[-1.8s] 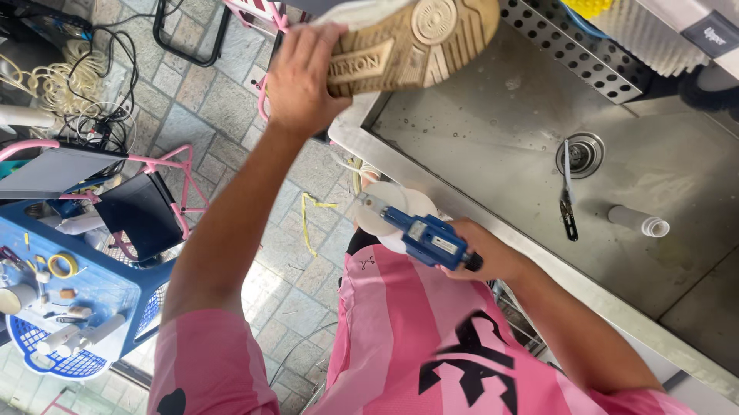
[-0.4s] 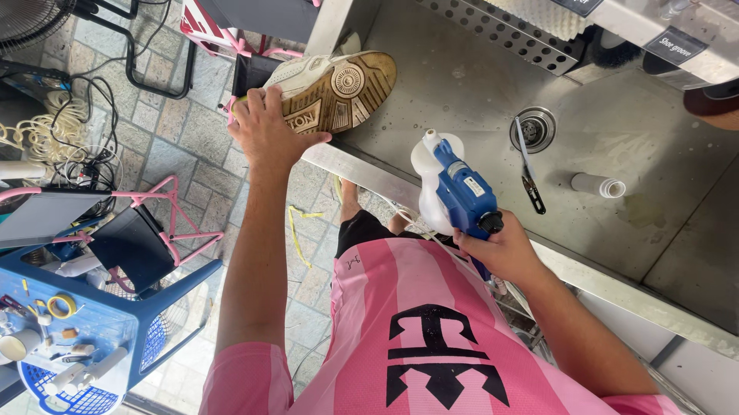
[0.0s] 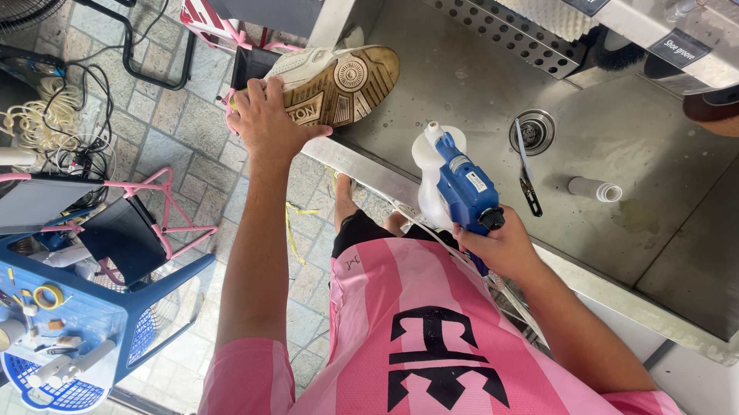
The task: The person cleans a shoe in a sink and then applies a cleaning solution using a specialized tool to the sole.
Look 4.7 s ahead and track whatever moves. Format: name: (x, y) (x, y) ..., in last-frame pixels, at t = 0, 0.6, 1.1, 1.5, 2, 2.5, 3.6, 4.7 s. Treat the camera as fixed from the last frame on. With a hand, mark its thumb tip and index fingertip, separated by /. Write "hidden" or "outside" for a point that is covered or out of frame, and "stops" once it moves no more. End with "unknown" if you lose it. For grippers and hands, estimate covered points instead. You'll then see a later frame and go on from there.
blue spray gun with white bottle: (460, 184) (452, 177) (462, 173) (459, 169) (462, 169) (466, 190) (462, 225) (459, 217)
right hand: (458, 234)/(457, 227) (451, 227)/(449, 221) (456, 221)/(454, 213) (455, 218)/(452, 210) (458, 218)/(455, 211) (461, 236)/(460, 226) (448, 264)/(452, 242) (445, 257)/(449, 246)

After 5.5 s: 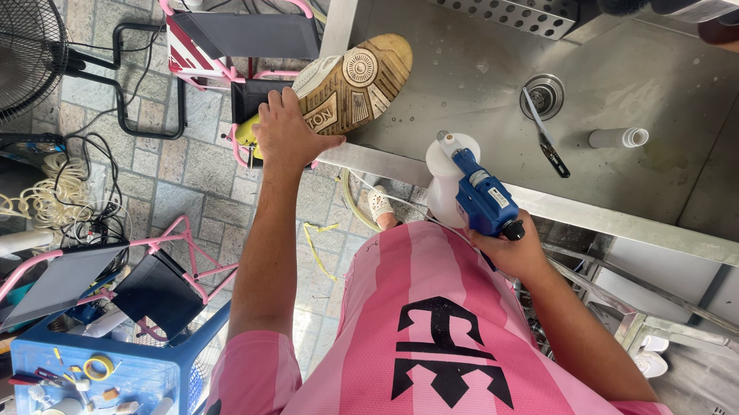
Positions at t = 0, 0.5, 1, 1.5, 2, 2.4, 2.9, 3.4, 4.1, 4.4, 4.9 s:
blue spray gun with white bottle: (477, 193) (474, 190) (471, 191) (465, 193) (463, 193) (467, 192) (463, 192) (471, 189) (458, 192) (457, 192) (456, 183)
right hand: (471, 234)/(470, 220) (467, 232)/(467, 220) (465, 232)/(466, 221) (462, 234)/(463, 221) (458, 234)/(461, 218) (458, 232)/(463, 219) (457, 231)/(461, 219) (460, 230)/(465, 220) (455, 235)/(459, 221) (455, 233)/(458, 217) (450, 226)/(454, 210)

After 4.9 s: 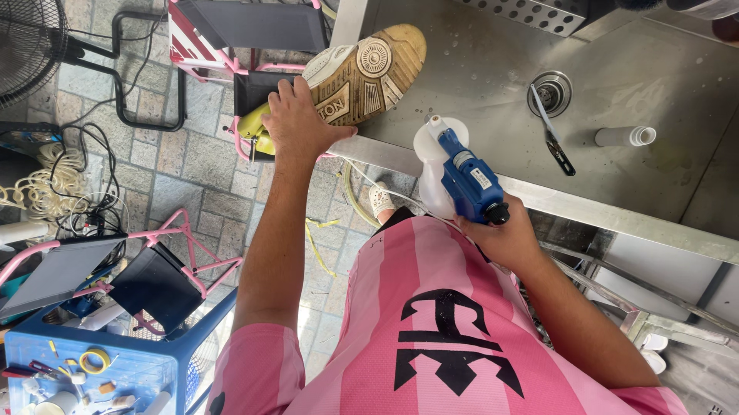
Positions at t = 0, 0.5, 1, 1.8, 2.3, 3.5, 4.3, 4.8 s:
blue spray gun with white bottle: (463, 176) (459, 176) (463, 160) (463, 157) (450, 165) (472, 161) (460, 159) (455, 162)
left hand: (351, 136)/(302, 92) (353, 137)/(304, 92) (355, 139)/(303, 92) (355, 139)/(304, 94) (355, 139)/(303, 92) (350, 114)/(309, 82) stops
right hand: (457, 220)/(461, 204) (454, 219)/(460, 205) (456, 206)/(462, 194) (455, 203)/(461, 196) (446, 209)/(453, 193) (472, 206)/(472, 195) (464, 201)/(464, 192) (458, 206)/(460, 191)

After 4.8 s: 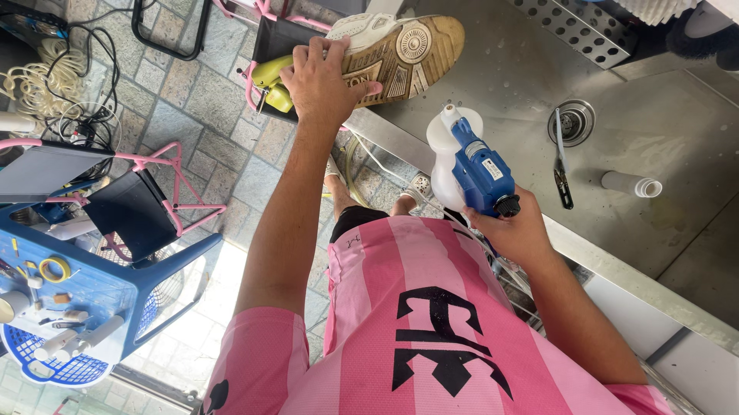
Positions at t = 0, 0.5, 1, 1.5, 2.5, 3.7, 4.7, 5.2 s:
blue spray gun with white bottle: (475, 167) (467, 171) (476, 157) (469, 155) (491, 151) (478, 145) (468, 149) (479, 155)
right hand: (466, 212)/(472, 198) (465, 217)/(470, 200) (465, 202)/(470, 192) (460, 202)/(466, 190) (477, 198)/(484, 187) (466, 193)/(470, 183) (458, 196)/(461, 189) (466, 202)/(470, 197)

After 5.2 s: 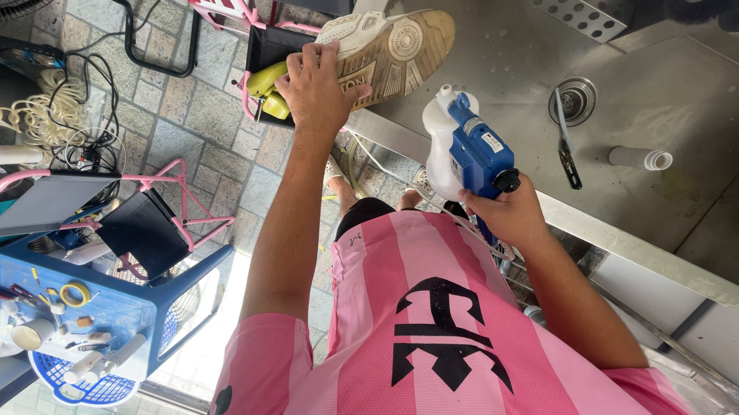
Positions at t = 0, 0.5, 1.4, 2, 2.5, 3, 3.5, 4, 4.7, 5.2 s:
white sneaker with tan sole: (385, 58) (385, 57) (384, 57) (378, 60) (338, 28) (282, 9) (358, 18) (398, 11) (376, 23) (385, 28)
slim black metal hand tool: (569, 167) (569, 167) (569, 167) (569, 167) (569, 167) (569, 167) (569, 167) (569, 167) (542, 170) (515, 155)
left hand: (369, 93)/(333, 43) (369, 93)/(332, 44) (370, 94)/(333, 43) (350, 117)/(335, 46) (316, 101)/(275, 46) (268, 75)/(220, 13) (322, 58)/outside (362, 52)/outside (338, 65)/(333, 1) (338, 75)/(335, 8)

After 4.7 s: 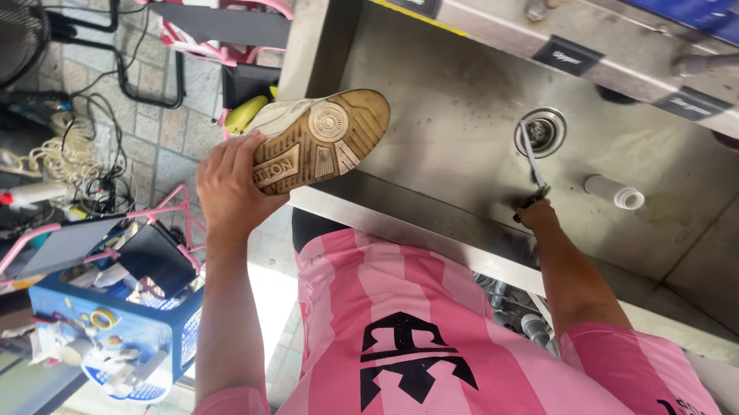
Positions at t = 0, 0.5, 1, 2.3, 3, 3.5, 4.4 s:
white sneaker with tan sole: (312, 141) (319, 147) (320, 159) stops
slim black metal hand tool: (535, 201) (500, 190) (411, 165) (372, 158) (364, 154) (365, 155) (372, 153)
left hand: (281, 181)/(262, 137) (282, 191)/(265, 143) (280, 197)/(272, 148) (282, 197)/(276, 149) stops
right hand: (510, 205)/(535, 202) (495, 208)/(501, 196) (409, 178)/(414, 165) (366, 166)/(367, 158) (355, 160)/(363, 156) stops

